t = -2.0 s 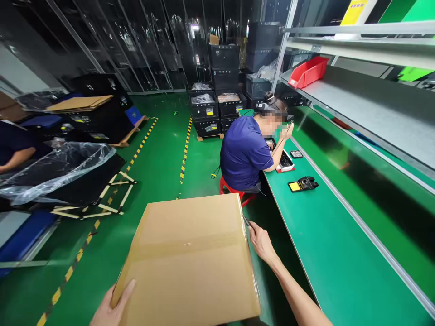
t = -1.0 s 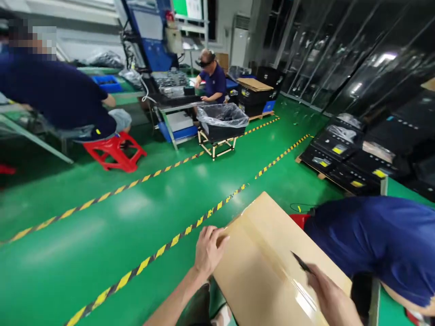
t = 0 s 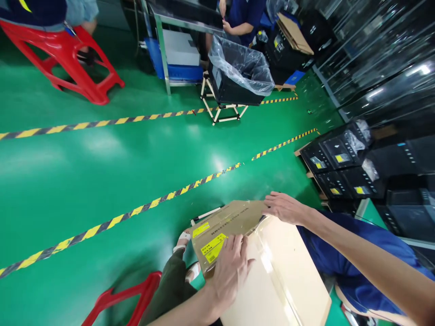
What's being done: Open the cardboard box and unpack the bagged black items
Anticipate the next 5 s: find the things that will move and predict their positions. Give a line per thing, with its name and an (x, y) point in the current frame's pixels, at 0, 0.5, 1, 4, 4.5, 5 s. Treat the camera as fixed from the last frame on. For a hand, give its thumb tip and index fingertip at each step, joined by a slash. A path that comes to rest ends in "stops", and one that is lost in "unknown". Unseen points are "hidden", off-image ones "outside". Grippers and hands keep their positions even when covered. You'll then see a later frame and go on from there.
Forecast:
large cardboard box: (262, 267) (262, 267) (262, 267) (253, 310) (266, 314) outside
small black knife: (262, 218) (269, 224) (263, 237) hidden hidden hidden
left hand: (248, 258)/(248, 239) (248, 240)/(247, 238) (247, 238)/(248, 243) outside outside outside
right hand: (266, 212)/(265, 216) (279, 224)/(279, 225) (279, 251)/(271, 245) outside outside outside

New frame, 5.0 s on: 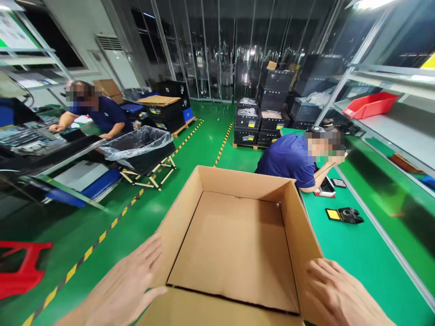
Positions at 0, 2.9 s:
large cardboard box: (235, 254) (236, 267)
left hand: (169, 285)/(169, 254) (227, 273)/(228, 272)
right hand: (306, 290)/(310, 295) (277, 316)/(266, 299)

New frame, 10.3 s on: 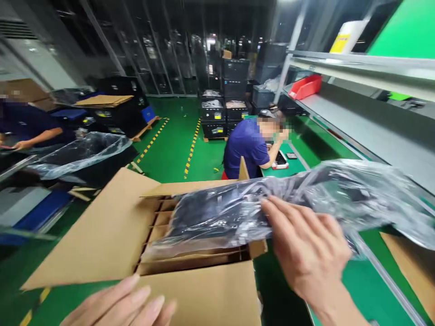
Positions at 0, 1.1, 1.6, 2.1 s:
cardboard divider grid: (194, 254) (201, 234) (190, 222) (190, 229)
bagged black item: (272, 210) (304, 218) hidden hidden
left hand: (167, 278)/(169, 261) (202, 247)/(197, 234) (194, 250)/(190, 229) (182, 224)/(183, 222)

